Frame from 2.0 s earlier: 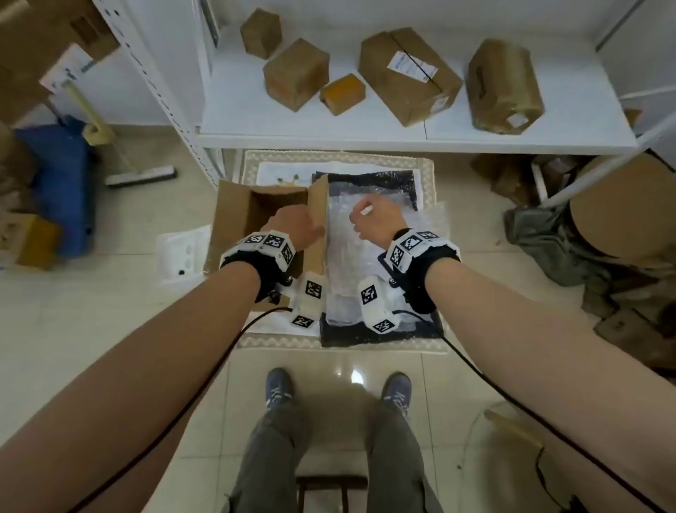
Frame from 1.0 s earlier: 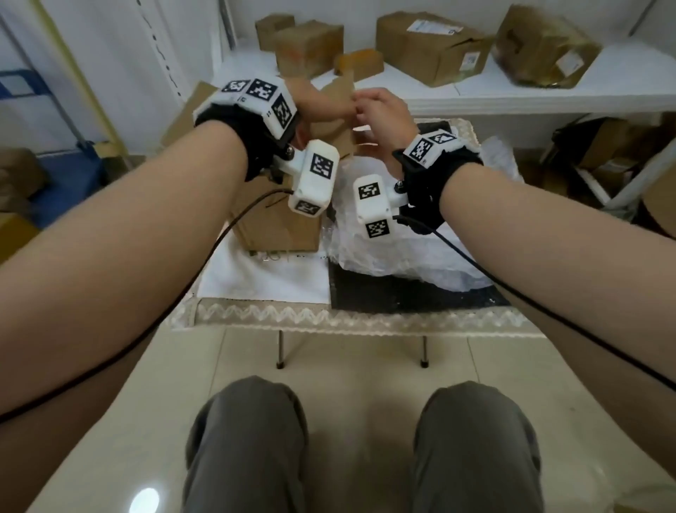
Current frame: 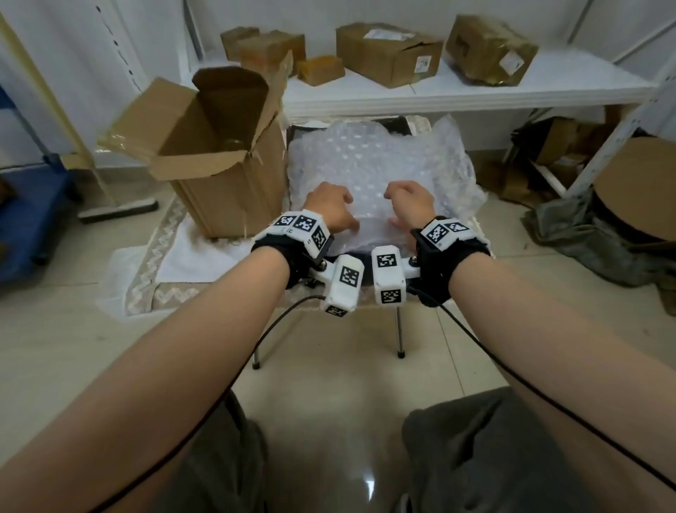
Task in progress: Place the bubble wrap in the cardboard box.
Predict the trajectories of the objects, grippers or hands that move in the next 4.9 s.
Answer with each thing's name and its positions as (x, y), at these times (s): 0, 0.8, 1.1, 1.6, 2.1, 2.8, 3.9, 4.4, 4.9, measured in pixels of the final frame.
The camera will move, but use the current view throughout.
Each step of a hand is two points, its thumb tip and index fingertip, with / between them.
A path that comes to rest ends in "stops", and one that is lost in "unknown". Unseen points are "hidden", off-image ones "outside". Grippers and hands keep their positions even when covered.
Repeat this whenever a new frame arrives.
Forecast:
bubble wrap sheet: (372, 175) (366, 180) (370, 163) (374, 170) (374, 185) (386, 191) (388, 164) (391, 168) (400, 163)
left hand: (360, 227)/(348, 199) (340, 163)/(349, 154) (392, 199)/(391, 198) (341, 155)/(327, 152) (342, 148)/(327, 144) (318, 120)/(329, 124) (343, 148)/(342, 158) (347, 175)/(336, 150) (362, 174)/(346, 172)
right hand: (384, 193)/(378, 190) (398, 144)/(412, 172) (416, 174)/(431, 161) (435, 208)/(429, 158) (436, 181)/(459, 156) (447, 150)/(442, 154) (447, 157)/(449, 174) (444, 181)/(448, 174) (470, 154)/(456, 170)

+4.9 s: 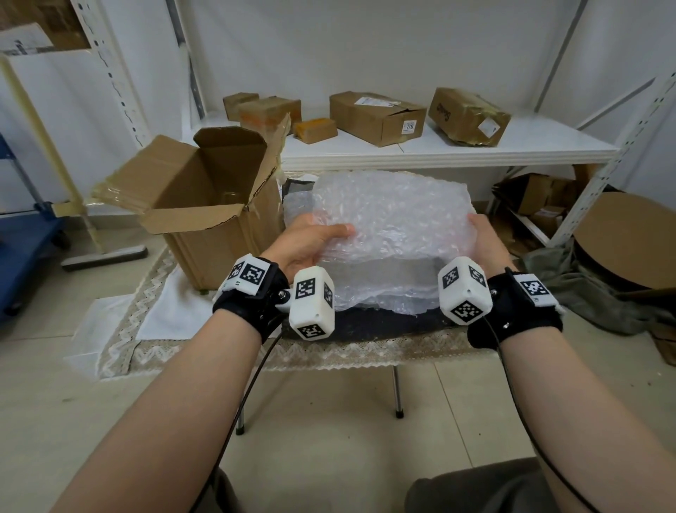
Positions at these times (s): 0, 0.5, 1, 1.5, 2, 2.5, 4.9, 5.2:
open cardboard box: (214, 209) (214, 209) (214, 209) (192, 197) (180, 196) (188, 241) (192, 268) (192, 268)
bubble wrap sheet: (393, 217) (429, 174) (375, 45) (290, 97) (301, 79) (270, 93) (181, 183) (192, 178)
left hand: (358, 229)/(341, 226) (394, 218)/(387, 199) (304, 69)/(292, 73) (220, 230)/(242, 211) (235, 215)/(242, 204) (229, 286)/(249, 252) unknown
right hand: (462, 211)/(448, 224) (428, 182)/(425, 203) (373, 74)/(391, 100) (311, 117)/(328, 123) (319, 100)/(340, 110) (300, 125)/(317, 126) (217, 185)/(226, 184) (231, 158)/(255, 141)

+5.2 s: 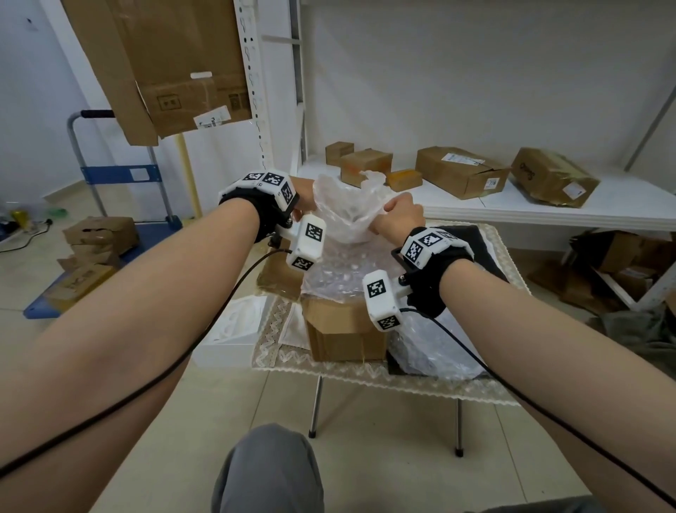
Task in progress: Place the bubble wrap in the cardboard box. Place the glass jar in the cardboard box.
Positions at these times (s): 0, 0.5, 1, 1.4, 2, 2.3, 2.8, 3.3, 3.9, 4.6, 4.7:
bubble wrap sheet: (346, 238) (346, 252) (339, 258) (336, 261) (337, 261) (339, 266) (343, 276) (337, 287) hidden hidden hidden
amber glass jar: hidden hidden hidden (324, 206) (328, 195) (349, 186) (368, 229) (351, 249) (347, 260) (342, 280) (339, 280)
right hand: (372, 225)/(387, 212) (368, 245)/(370, 241) (351, 254)/(369, 251) (354, 263)/(366, 256) (351, 242)/(370, 222) (376, 166)/(360, 194) (345, 225)/(379, 219) (327, 251)/(354, 244) (332, 257)/(352, 253) (332, 269)/(349, 275) (343, 272)/(350, 278)

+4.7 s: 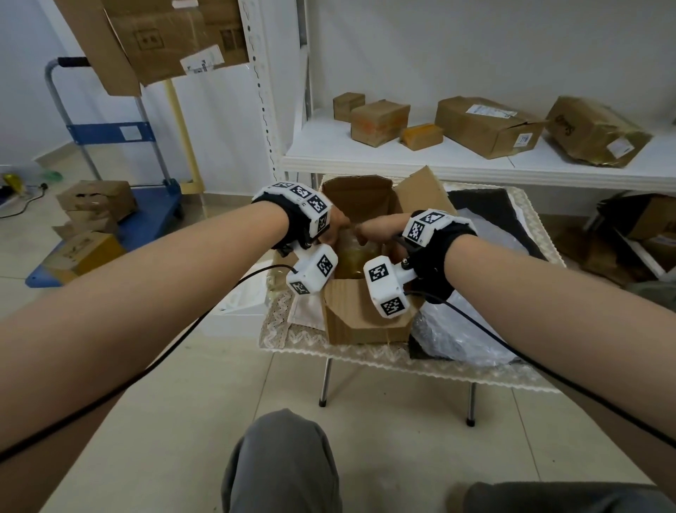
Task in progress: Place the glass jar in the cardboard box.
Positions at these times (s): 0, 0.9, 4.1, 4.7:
amber glass jar: (355, 254) (354, 261) (371, 263) (377, 258)
left hand: (324, 250)/(337, 230) (334, 261)/(345, 255) (341, 267)/(343, 259) (355, 256)/(373, 235)
right hand: (359, 244)/(367, 251) (357, 264)/(358, 271) (375, 242)/(375, 250) (407, 235)/(398, 226)

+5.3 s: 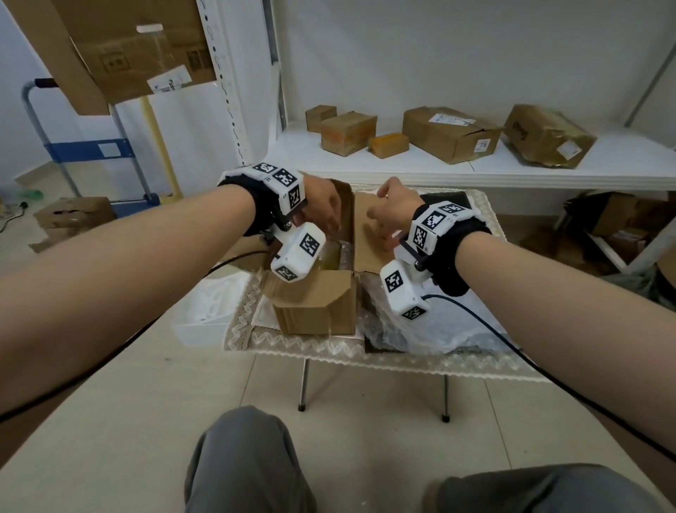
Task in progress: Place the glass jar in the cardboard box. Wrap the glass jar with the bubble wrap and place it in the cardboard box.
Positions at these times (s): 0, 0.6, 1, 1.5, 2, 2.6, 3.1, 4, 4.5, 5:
bubble wrap sheet: (433, 312) (433, 312) (433, 312) (448, 259) (533, 203) (524, 204) (528, 216) (530, 235) (512, 214) (521, 218)
left hand: (339, 228)/(335, 224) (462, 257)/(444, 249) (491, 334)/(448, 310) (452, 297)/(446, 298) (505, 205)/(494, 221) (499, 187)/(506, 201) (483, 209)/(492, 216) (493, 239)/(477, 237) (468, 219)/(464, 213) (488, 204)/(472, 187)
right hand: (365, 212)/(377, 198) (485, 244)/(486, 252) (514, 273)/(510, 279) (529, 269)/(519, 274) (523, 244)/(521, 246) (557, 190)/(502, 211) (523, 233)/(512, 224) (532, 234)/(528, 238) (532, 246)/(534, 247) (527, 233)/(519, 245)

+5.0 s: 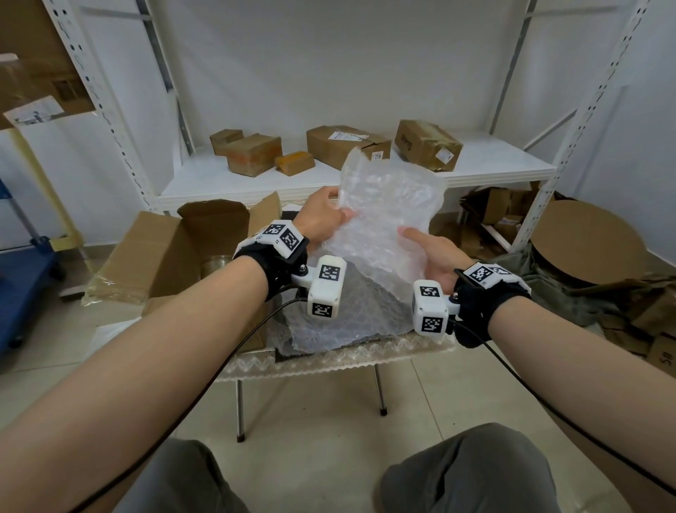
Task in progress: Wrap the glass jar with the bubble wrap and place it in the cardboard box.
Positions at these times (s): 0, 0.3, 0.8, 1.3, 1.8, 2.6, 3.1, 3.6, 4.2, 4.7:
bubble wrap sheet: (386, 217) (388, 234) (375, 219) (286, 200) (202, 218) (193, 236) (201, 250) (189, 264) (186, 280) (186, 291)
left hand: (358, 208)/(346, 194) (346, 220)/(347, 204) (350, 202)/(346, 202) (246, 189)/(255, 193) (172, 211)/(169, 213) (144, 233)/(147, 241) (158, 258)/(166, 217) (180, 281)/(179, 245) (192, 288)/(202, 260) (179, 295)/(188, 296)
right hand: (394, 229)/(395, 240) (441, 224)/(437, 242) (396, 215)/(395, 213) (325, 193)/(326, 195) (227, 191)/(259, 190) (247, 216)/(238, 215) (243, 246)/(224, 207) (236, 254)/(226, 254) (197, 275)/(206, 277) (194, 287)/(215, 278)

